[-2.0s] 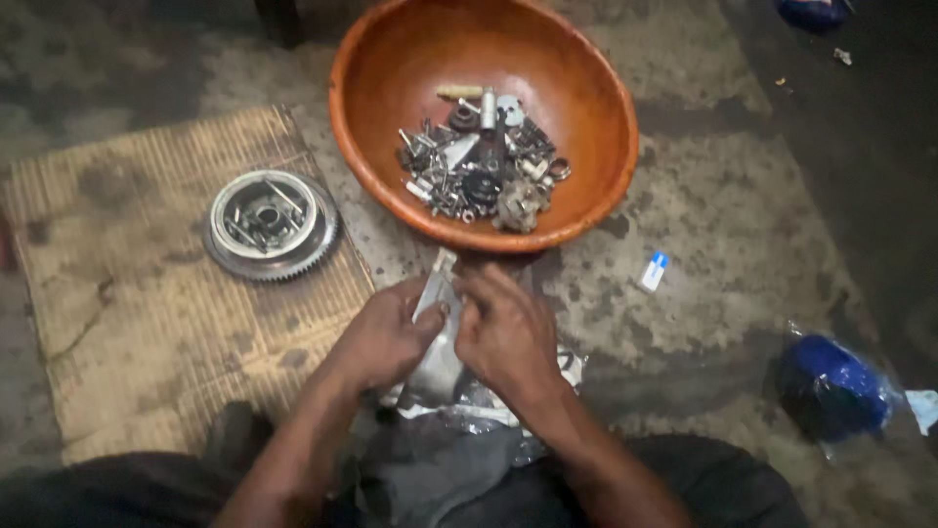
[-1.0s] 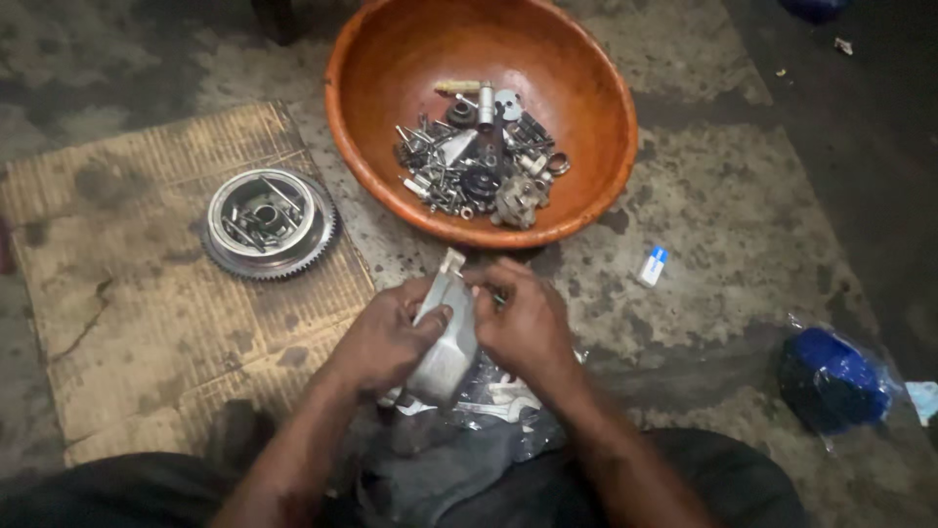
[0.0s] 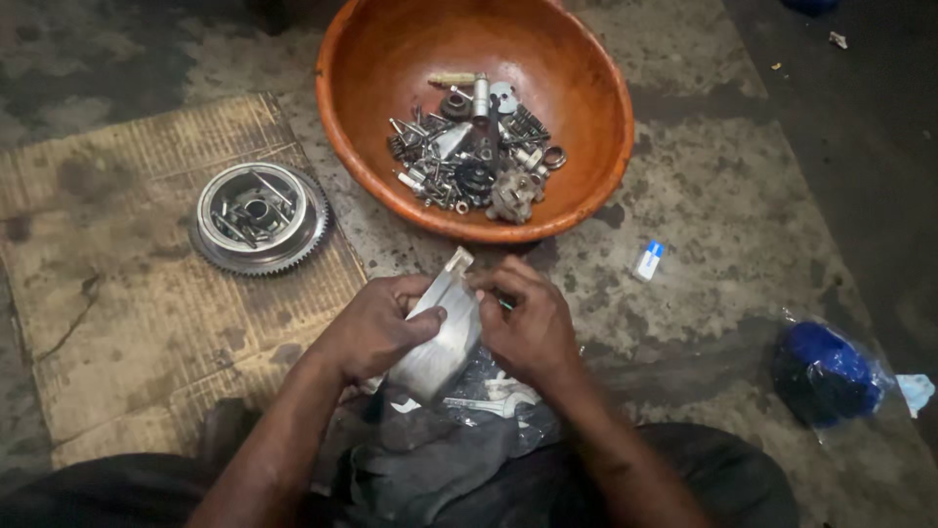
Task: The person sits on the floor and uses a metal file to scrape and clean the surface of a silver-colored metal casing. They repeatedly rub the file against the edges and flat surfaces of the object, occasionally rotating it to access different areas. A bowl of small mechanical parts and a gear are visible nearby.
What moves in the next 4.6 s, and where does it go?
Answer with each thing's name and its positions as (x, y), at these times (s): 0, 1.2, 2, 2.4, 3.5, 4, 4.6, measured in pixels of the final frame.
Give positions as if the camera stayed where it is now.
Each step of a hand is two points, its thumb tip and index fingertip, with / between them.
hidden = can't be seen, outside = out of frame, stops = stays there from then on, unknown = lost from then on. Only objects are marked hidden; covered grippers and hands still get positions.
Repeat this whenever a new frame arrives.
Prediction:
small green screwdriver: (500, 302) (505, 295) (508, 295) (503, 301) (498, 282) (478, 265) (472, 263)
right hand: (483, 295)/(473, 281) (493, 289)/(474, 273) (494, 285)/(479, 272) (483, 289)/(471, 279) (477, 278)/(480, 263) (475, 277)/(480, 257) (473, 269)/(484, 258)

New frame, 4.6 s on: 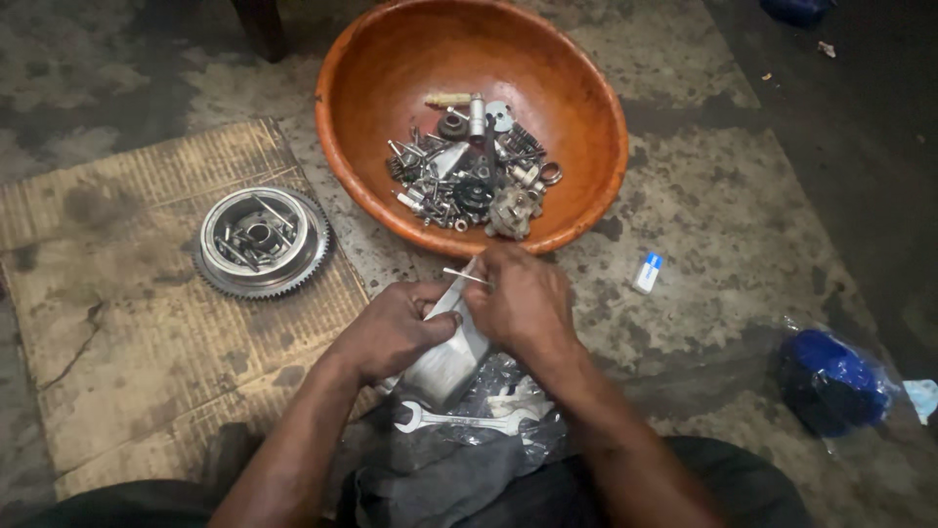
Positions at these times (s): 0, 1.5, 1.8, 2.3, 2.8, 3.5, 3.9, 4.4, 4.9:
silver metal casing: (447, 346) (457, 338) (457, 328) (456, 321) (453, 324) (449, 323) (447, 324) stops
flat metal file (saw blade): hidden hidden hidden (602, 359) (526, 230) (530, 217) (533, 206) (511, 201) (479, 319)
small green screwdriver: (475, 279) hidden (496, 352) stops
left hand: (454, 325)/(470, 315) (459, 317)/(471, 304) (451, 315)/(465, 296) (450, 311)/(432, 232) (461, 298)/(456, 241) (450, 277)/(460, 244) (450, 279)/(460, 246) (450, 284)/(459, 243) (440, 292)/(461, 219)
right hand: (476, 285)/(487, 273) (520, 333)/(518, 323) (571, 318)/(571, 293) (614, 363)/(624, 352) (486, 257)/(494, 226) (483, 241)/(491, 233) (484, 231)/(489, 223) (473, 237)/(477, 235) (491, 343)/(473, 248)

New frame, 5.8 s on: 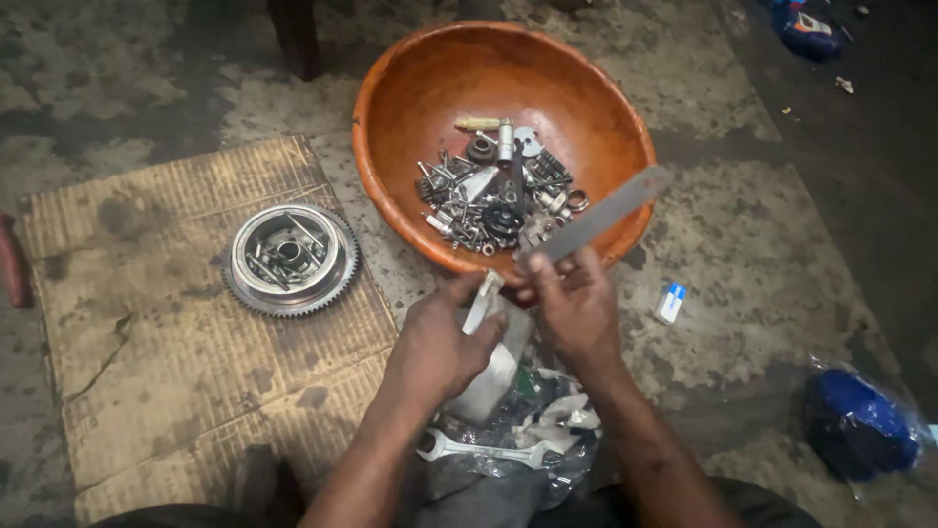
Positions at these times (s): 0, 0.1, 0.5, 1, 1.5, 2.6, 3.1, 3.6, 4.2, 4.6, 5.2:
silver metal casing: (490, 352) (489, 351) (484, 353) (482, 352) (482, 353) (479, 354) (478, 356) (472, 351) (473, 333) (477, 340) (476, 343)
flat metal file (saw blade): (594, 220) (565, 234) (548, 219) (525, 213) (528, 217) (522, 215) (523, 218) (544, 225) stops
left hand: (497, 316)/(478, 273) (493, 306)/(478, 268) (492, 300)/(481, 263) (488, 307)/(482, 268) (486, 306)/(481, 268) (482, 313)/(477, 272) (478, 307)/(474, 278) (469, 275)/(464, 278) (493, 346)/(457, 299) (488, 348)/(479, 311) (488, 348)/(480, 313)
right hand: (541, 259)/(536, 254) (525, 265)/(517, 261) (503, 258)/(506, 265) (492, 259)/(503, 272) (493, 264)/(504, 272) (490, 266)/(507, 279) (498, 269)/(499, 278) (498, 266)/(499, 271) (498, 268)/(504, 280) stops

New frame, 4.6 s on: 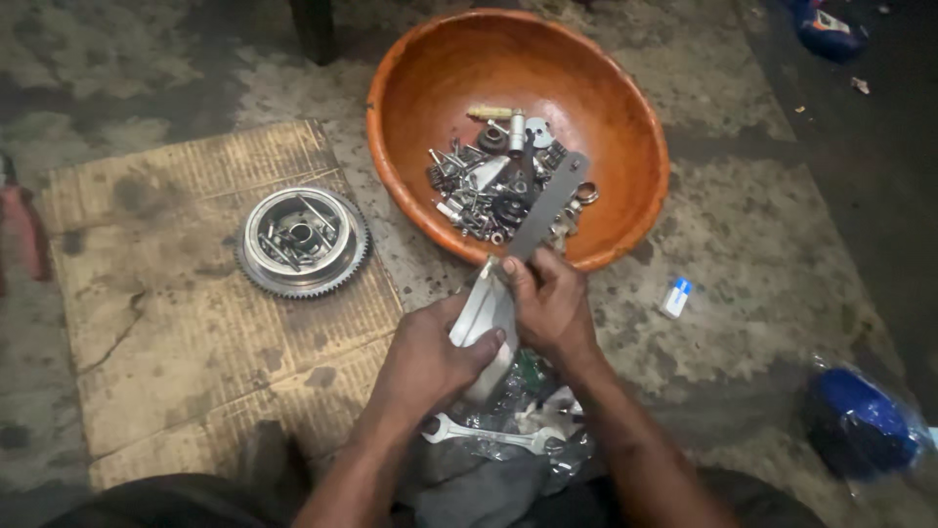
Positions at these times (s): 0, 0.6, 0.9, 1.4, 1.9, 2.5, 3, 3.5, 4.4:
silver metal casing: (485, 329) (484, 331) (483, 329) (480, 327) (481, 328) (483, 329) (483, 329) (462, 327) (459, 341)
flat metal file (saw blade): (545, 210) (549, 212) (547, 212) (538, 215) (539, 219) (547, 215) (553, 217) (549, 209) (527, 217)
left hand: (496, 336)/(487, 299) (496, 336)/(488, 302) (495, 334)/(488, 298) (495, 334)/(487, 302) (496, 335)/(490, 305) (495, 338)/(485, 309) (497, 337)/(489, 304) (529, 385)/(512, 323) (541, 398)/(511, 339)

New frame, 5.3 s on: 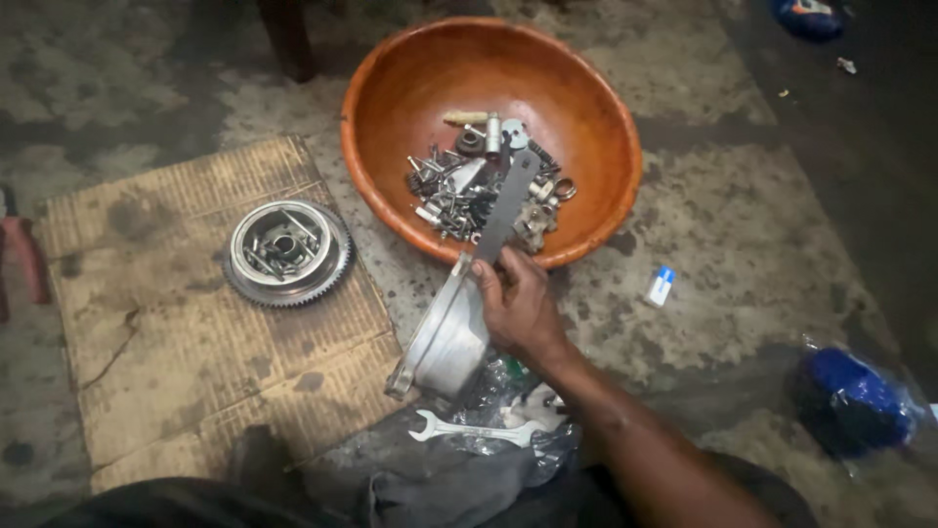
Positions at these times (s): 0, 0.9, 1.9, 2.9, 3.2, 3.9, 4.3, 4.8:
silver metal casing: (447, 334) (460, 314) (465, 318) (394, 358) (442, 354) (409, 335) (432, 348) (483, 351)
flat metal file (saw blade): (506, 208) (494, 217) (504, 220) (627, 189) (549, 243) (504, 254) (508, 255) (518, 223)
left hand: (513, 383)/(479, 324) (486, 357)/(446, 280) (490, 360)/(453, 270) (391, 370)/(380, 353) (415, 322)/(430, 338) (405, 274)/(419, 294) (400, 266)/(425, 280) (416, 283)/(442, 301)
right hand: (477, 262)/(487, 270) (480, 259)/(486, 264) (481, 270)/(484, 273) (552, 232)/(548, 224) (517, 276)/(502, 278) (483, 309)/(489, 253) (505, 294)/(502, 253) (535, 260)/(503, 262)

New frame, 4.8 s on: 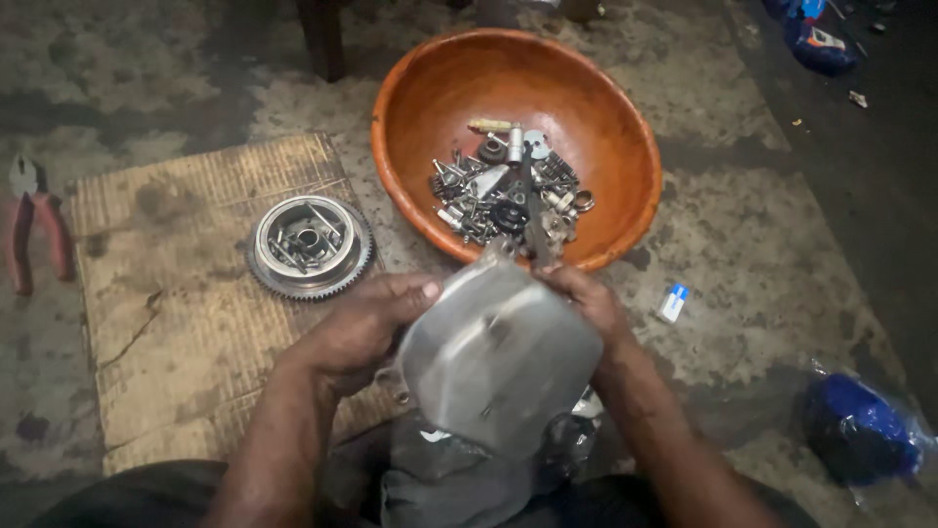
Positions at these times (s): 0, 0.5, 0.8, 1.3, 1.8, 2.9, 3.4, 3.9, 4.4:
silver metal casing: (498, 356) (470, 349) (461, 311) (490, 304) (458, 331) (433, 334) (432, 331) (440, 334) (446, 338)
flat metal file (saw blade): (538, 235) (622, 202) (588, 237) (568, 230) (607, 242) (515, 308) (535, 281) (540, 314) (559, 296)
left hand: (441, 286)/(463, 305) (420, 270)/(437, 276) (375, 266)/(415, 267) (440, 271)/(430, 285) (455, 275)/(443, 300) (447, 265)/(434, 291) (442, 260)/(437, 280) (446, 256)/(429, 295) (458, 262)/(449, 287)
right hand: (553, 271)/(521, 272) (597, 241)/(591, 227) (570, 267)/(563, 262) (558, 268)/(561, 256) (578, 264)/(563, 250) (510, 306)/(505, 293) (511, 290)/(515, 279) (514, 305)/(491, 302) (502, 302)/(503, 286)

